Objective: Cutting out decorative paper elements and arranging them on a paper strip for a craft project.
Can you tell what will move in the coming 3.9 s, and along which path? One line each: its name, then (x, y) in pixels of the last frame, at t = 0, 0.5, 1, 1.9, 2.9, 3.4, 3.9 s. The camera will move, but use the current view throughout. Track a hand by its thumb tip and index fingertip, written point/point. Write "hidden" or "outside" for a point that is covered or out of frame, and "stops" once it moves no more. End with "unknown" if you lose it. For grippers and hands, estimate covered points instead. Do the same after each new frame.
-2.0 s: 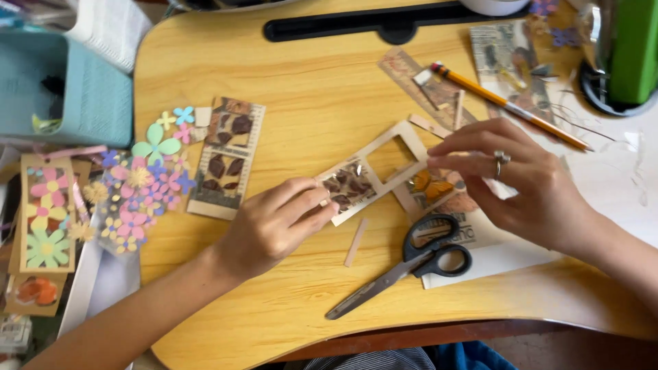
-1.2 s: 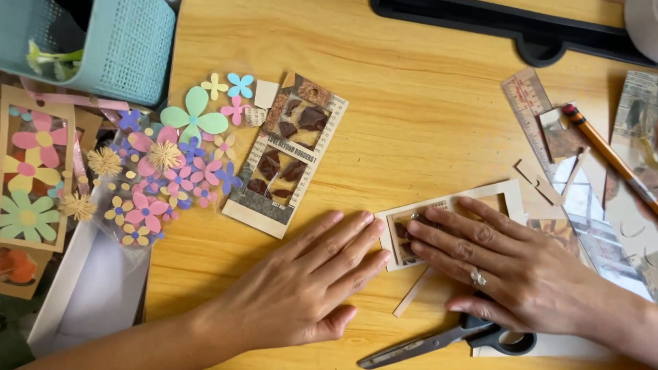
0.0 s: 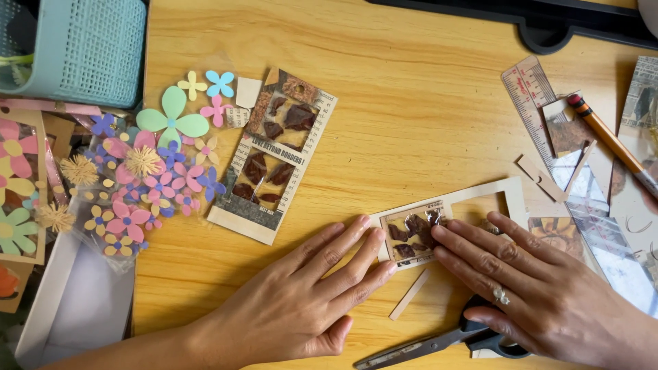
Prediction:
two-window paper frame with dried petals: (448, 221) (445, 221) (442, 223) (441, 226) (450, 246) (450, 258) (443, 253)
left hand: (350, 311)/(393, 260) (350, 318)/(390, 261) (352, 317)/(387, 261) (350, 318)/(389, 261) (398, 268)/(415, 220) (408, 276)/(424, 252) (363, 279)/(388, 261)
right hand: (462, 321)/(439, 250) (466, 315)/(444, 242) (470, 312)/(441, 244) (468, 307)/(441, 243) (469, 307)/(445, 233) (458, 279)/(446, 242) (447, 266)/(439, 235)

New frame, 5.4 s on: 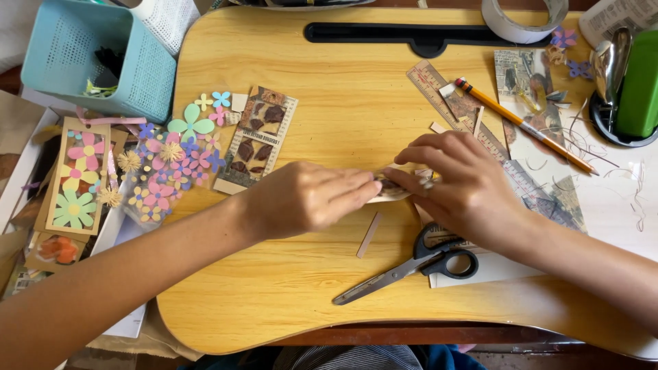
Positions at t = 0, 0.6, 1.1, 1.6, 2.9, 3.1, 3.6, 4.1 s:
two-window paper frame with dried petals: (403, 183) (454, 203) (471, 176) (473, 180) (458, 204) (488, 153) (466, 185) (458, 191)
left hand: (351, 187)/(376, 189) (410, 192)/(418, 191) (425, 196)/(433, 175) (423, 182)/(430, 175) (449, 179)/(459, 161) (454, 177)/(459, 154) (447, 174)/(450, 153) (450, 170)/(449, 163)
right hand: (396, 184)/(389, 171) (461, 196)/(454, 186) (484, 169)/(479, 165) (481, 174)/(477, 178) (466, 203)/(461, 187) (488, 165)/(509, 151) (492, 177)/(503, 163) (482, 182)/(490, 169)

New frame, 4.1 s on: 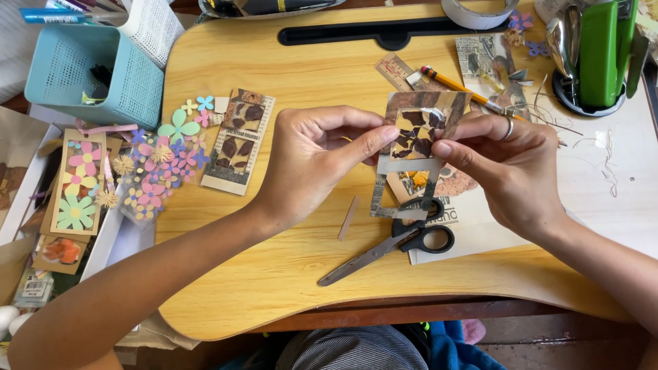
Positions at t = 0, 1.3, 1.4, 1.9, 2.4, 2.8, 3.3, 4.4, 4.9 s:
two-window paper frame with dried petals: (413, 159) (402, 186) (401, 186) (400, 193) (406, 206) (424, 168) (415, 153) (407, 164) (405, 163)
left hand: (394, 135)/(395, 130) (400, 164)/(400, 166) (401, 161)/(399, 166) (404, 166)/(407, 167) (418, 168)/(417, 174) (404, 164)/(415, 152) (392, 148)/(396, 138) (392, 133)/(395, 124) (391, 133)/(395, 123)
right hand: (440, 152)/(446, 140) (451, 147)/(455, 141) (452, 146)/(455, 140) (434, 161)/(436, 147) (431, 170)/(432, 164) (463, 127)/(466, 117) (443, 146)/(446, 136) (443, 141)/(445, 133) (441, 139)/(441, 135)

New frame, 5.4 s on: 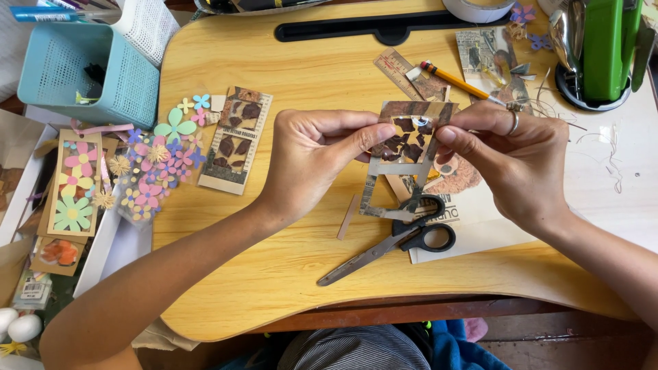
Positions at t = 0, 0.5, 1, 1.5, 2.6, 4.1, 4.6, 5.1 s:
two-window paper frame with dried petals: (402, 164) (403, 151) (398, 164) (407, 149) (407, 128) (407, 163) (410, 163) (410, 143)
left hand: (388, 130)/(390, 125) (385, 120)/(386, 109) (406, 109)/(413, 100) (406, 109)/(413, 70) (383, 131)/(384, 112) (390, 116)/(397, 106) (391, 118)/(399, 102) (386, 140)/(395, 133)
right hand: (445, 138)/(442, 133) (429, 153)/(434, 147) (419, 162)/(424, 160) (433, 149)/(435, 144) (429, 144)/(429, 144) (437, 141)/(441, 136) (439, 141)/(445, 136) (453, 124)/(443, 130)

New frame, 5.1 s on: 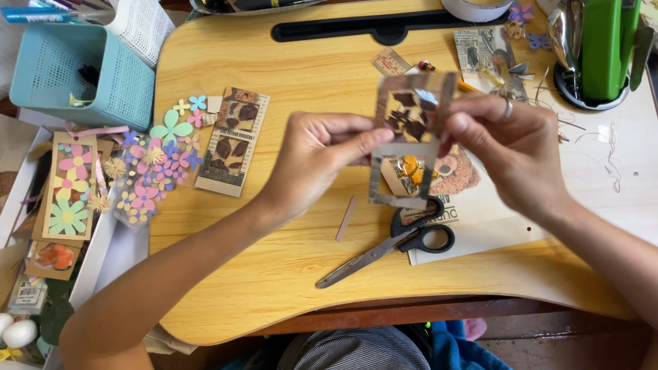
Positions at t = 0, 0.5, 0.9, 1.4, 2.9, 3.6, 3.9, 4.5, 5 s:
two-window paper frame with dried petals: (409, 145) (353, 106) (374, 102) (415, 105) (411, 101) (415, 99) (413, 97) (410, 94) (346, 52)
orange butterfly cutout with paper border: (411, 171) (412, 168) (412, 137) (410, 142) (406, 139) (407, 135) (402, 132) (403, 127) (410, 112)
left hand: (385, 142)/(394, 135) (337, 102)/(345, 97) (355, 98)/(361, 91) (392, 101)/(400, 89) (390, 94)/(395, 83) (393, 93)/(398, 86) (391, 92)/(397, 78) (387, 90)/(393, 77) (318, 46)/(323, 33)
right hand: (452, 126)/(442, 131) (419, 187)/(410, 157) (435, 140)/(433, 123) (436, 135)/(429, 130) (431, 141)/(434, 134) (434, 138)/(436, 128) (430, 149)/(431, 128) (422, 142)/(426, 140) (429, 123)/(425, 121)

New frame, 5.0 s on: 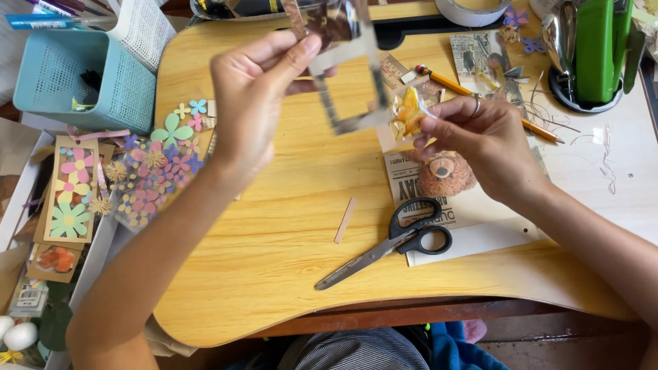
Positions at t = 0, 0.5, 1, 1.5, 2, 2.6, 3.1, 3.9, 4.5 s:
two-window paper frame with dried petals: (341, 57) (345, 192) (345, 192) (345, 192) (345, 192) (345, 192) hidden hidden hidden
orange butterfly cutout with paper border: (406, 115) (404, 127) (416, 146) (408, 114) (373, 57) (416, 60) (424, 101) stops
black-handled scissors: (391, 245) (391, 245) (391, 245) (391, 245) (433, 209) (455, 173) stops
left hand: (315, 51)/(320, 38) (354, 124)/(341, 98) (402, 146)/(404, 145) (404, 141)/(382, 133) (368, 100)/(359, 89) (413, 105)/(391, 83) (423, 142)/(400, 115) (419, 137)/(397, 114) (417, 140)/(396, 116)
right hand: (426, 125)/(422, 124) (434, 124)/(425, 124) (505, 198)/(514, 168) (464, 231)/(450, 194) (474, 220)/(454, 195) (446, 234)/(413, 185) (436, 237)/(413, 202) (432, 233)/(415, 199) (433, 231)/(417, 198)

